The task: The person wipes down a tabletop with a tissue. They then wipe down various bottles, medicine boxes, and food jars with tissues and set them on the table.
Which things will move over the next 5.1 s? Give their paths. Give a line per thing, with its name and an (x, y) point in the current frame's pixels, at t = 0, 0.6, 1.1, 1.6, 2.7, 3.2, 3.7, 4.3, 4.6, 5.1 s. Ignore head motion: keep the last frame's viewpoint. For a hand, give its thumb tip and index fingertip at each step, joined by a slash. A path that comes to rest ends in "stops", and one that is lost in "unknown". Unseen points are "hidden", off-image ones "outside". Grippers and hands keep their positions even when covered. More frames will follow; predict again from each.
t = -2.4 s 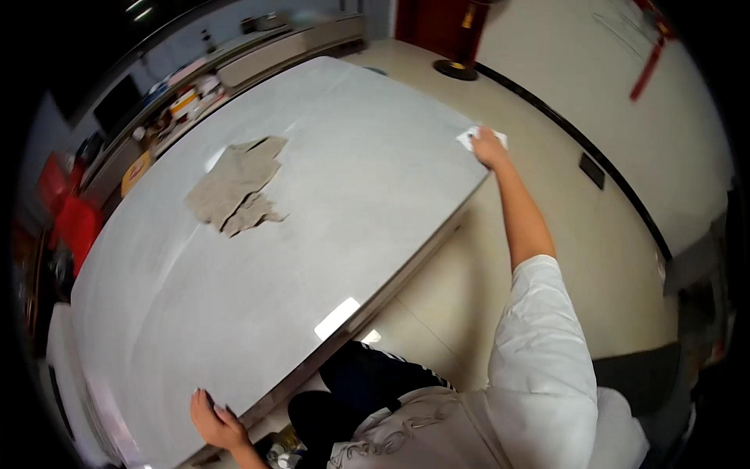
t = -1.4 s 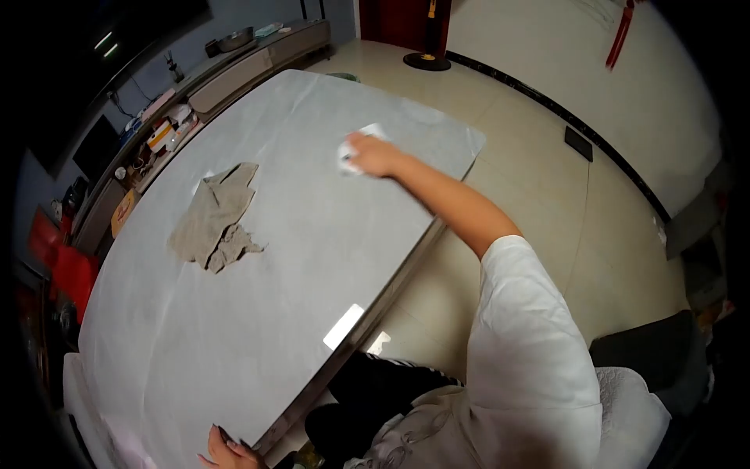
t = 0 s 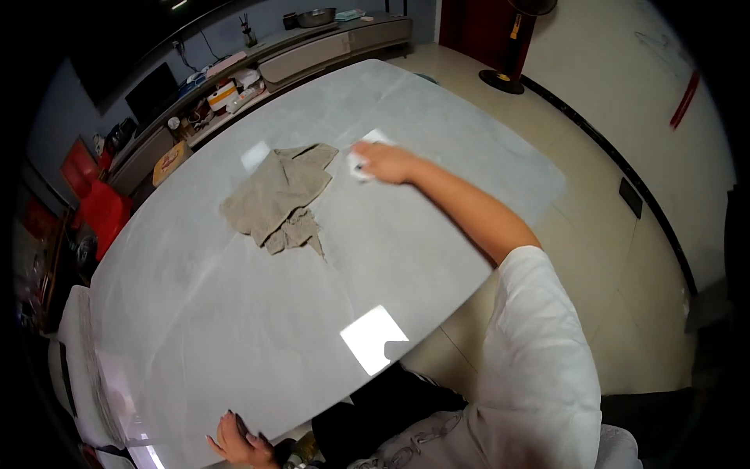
white tissue: (369, 156) (372, 295) (251, 392) (318, 367) (230, 444) (209, 442) (165, 458) (144, 462) (152, 468) (121, 420)
left hand: (247, 430)/(229, 416) (244, 433)/(233, 418) (241, 440)/(228, 425) (256, 443)/(233, 426) (238, 459)/(204, 445) (233, 431)/(201, 419) (155, 440)/(142, 436) (127, 446)/(127, 455) (143, 454)/(141, 464) (113, 395)/(109, 404)
right hand: (363, 170)/(355, 149) (373, 311)/(351, 280) (260, 410)/(241, 382) (313, 380)/(300, 347) (231, 426)/(204, 393) (276, 389)/(255, 350) (273, 415)/(238, 388) (258, 420)/(234, 388) (261, 424)/(234, 393) (252, 424)/(244, 380)

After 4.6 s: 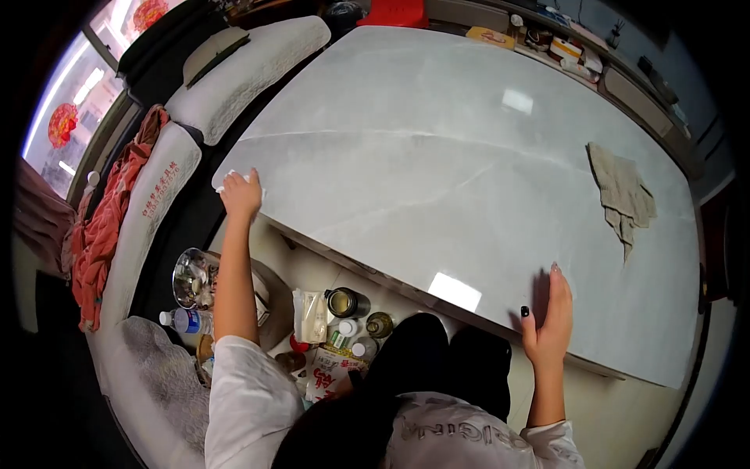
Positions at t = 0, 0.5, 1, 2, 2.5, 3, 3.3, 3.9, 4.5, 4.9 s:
white tissue: (239, 188) (266, 127) (371, 81) (401, 82) (383, 79) (373, 76) (361, 54) (422, 39) (418, 46) (556, 90)
left hand: (254, 171)/(231, 173) (293, 104)/(270, 106) (414, 79)/(402, 68) (403, 64)/(387, 48) (367, 75)/(354, 63) (366, 82)/(349, 77) (371, 86)/(355, 80) (373, 84)/(363, 77) (384, 86)/(375, 78) (389, 88)/(382, 80)
right hand: (529, 309)/(554, 270) (535, 305)/(561, 270) (528, 297)/(552, 267) (529, 159)/(525, 131) (377, 89)/(378, 70) (357, 74)/(364, 56) (349, 55)/(353, 48) (403, 32)/(410, 28) (409, 41)/(416, 35) (535, 75)/(548, 76)

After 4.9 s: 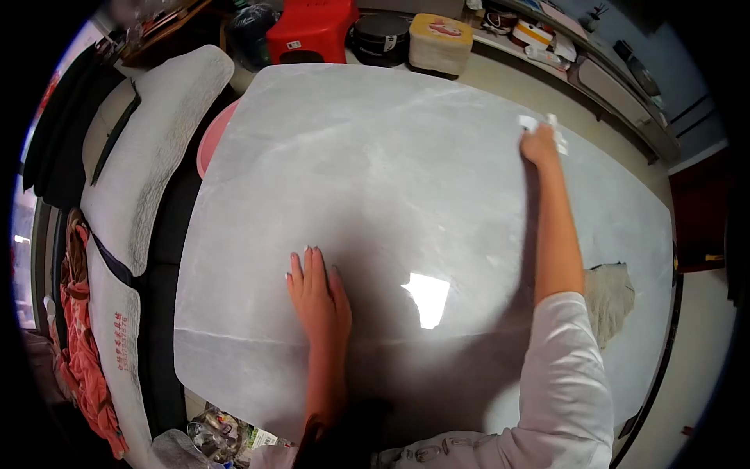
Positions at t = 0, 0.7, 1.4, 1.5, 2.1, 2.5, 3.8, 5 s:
white tissue: (543, 134) (545, 149) (558, 190) (564, 188) (532, 241) (530, 249) (529, 252) (579, 296)
gray-beige cleaning cloth: (609, 299) (609, 299) (609, 299) (609, 299) (609, 299) (600, 300) (392, 196) (392, 196)
left hand: (330, 274)/(315, 252) (319, 282)/(308, 256) (326, 285)/(315, 257) (334, 282)/(324, 254) (339, 286)/(329, 256) (347, 278)/(338, 251) (360, 278)/(352, 250) (495, 374)/(516, 349)
right hand: (524, 131)/(539, 125) (532, 155)/(546, 142) (555, 210)/(565, 194) (555, 206)/(569, 190) (524, 286)/(535, 254) (607, 299)/(627, 288) (527, 281)/(541, 254) (570, 335)/(587, 310)

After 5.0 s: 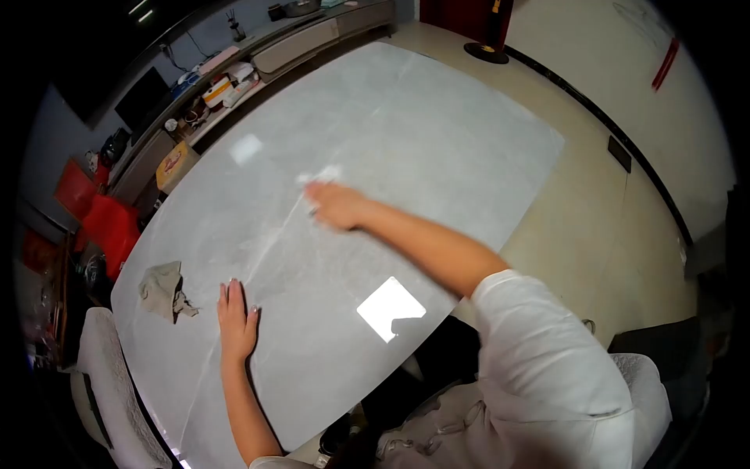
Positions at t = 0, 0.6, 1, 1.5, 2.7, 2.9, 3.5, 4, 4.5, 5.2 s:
white tissue: (321, 188) (473, 109) (366, 123) (368, 90) (267, 118) (216, 178) (301, 91) (213, 170) (338, 130) (413, 63)
left hand: (256, 308)/(242, 282) (380, 264)/(375, 227) (401, 256)/(398, 220) (398, 258)/(398, 224) (402, 240)/(399, 216) (400, 249)/(400, 227) (377, 229)/(372, 206) (366, 234)/(367, 212) (374, 231)/(375, 214) (377, 231)/(377, 217)
right hand: (315, 217)/(309, 190) (454, 110)/(459, 100) (364, 136)/(358, 117) (353, 98)/(357, 85) (261, 129)/(259, 116) (219, 187)/(208, 177) (283, 97)/(285, 89) (209, 173)/(205, 168) (335, 135)/(318, 123) (394, 61)/(398, 54)

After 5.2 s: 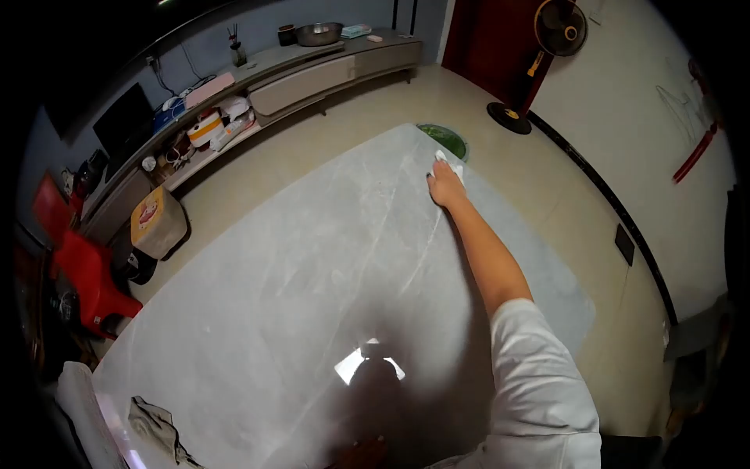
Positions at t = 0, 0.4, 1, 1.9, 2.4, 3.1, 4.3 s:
white tissue: (449, 170) (455, 247) (382, 174) (530, 221) (440, 159) (496, 190) (556, 251)
left hand: (390, 464)/(390, 445) (388, 459)/(386, 444) (395, 433)/(391, 414) (398, 408)/(395, 393) (400, 404)/(397, 391) (396, 421)/(395, 410) (373, 451)/(372, 444)
right hand: (430, 177)/(436, 161) (442, 270)/(445, 241) (376, 197)/(372, 178) (510, 238)/(516, 219) (417, 171)/(423, 155) (476, 196)/(486, 183) (539, 257)/(543, 245)

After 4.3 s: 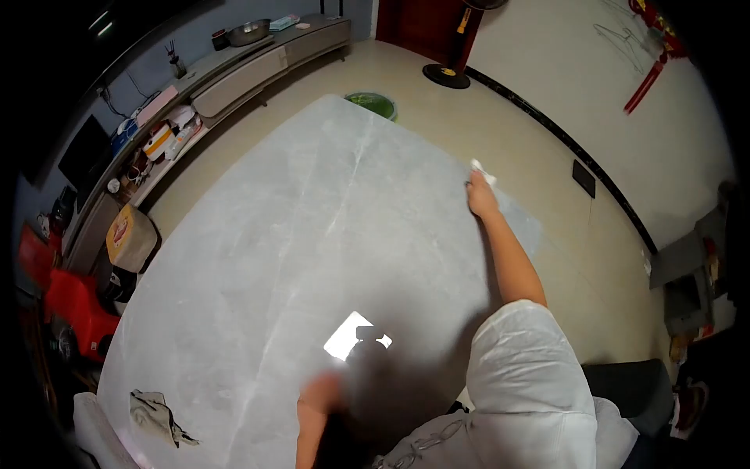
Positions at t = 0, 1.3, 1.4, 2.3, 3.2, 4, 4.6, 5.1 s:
white tissue: (482, 176) (386, 426) (375, 468) (271, 417) outside (453, 391) hidden hidden
left hand: (339, 393)/(338, 386) outside outside outside outside outside outside outside
right hand: (465, 184)/(468, 172) (395, 432)/(377, 427) (384, 467)/(365, 463) (283, 422)/(275, 417) outside (455, 395)/(453, 392) (393, 450)/(383, 445) outside

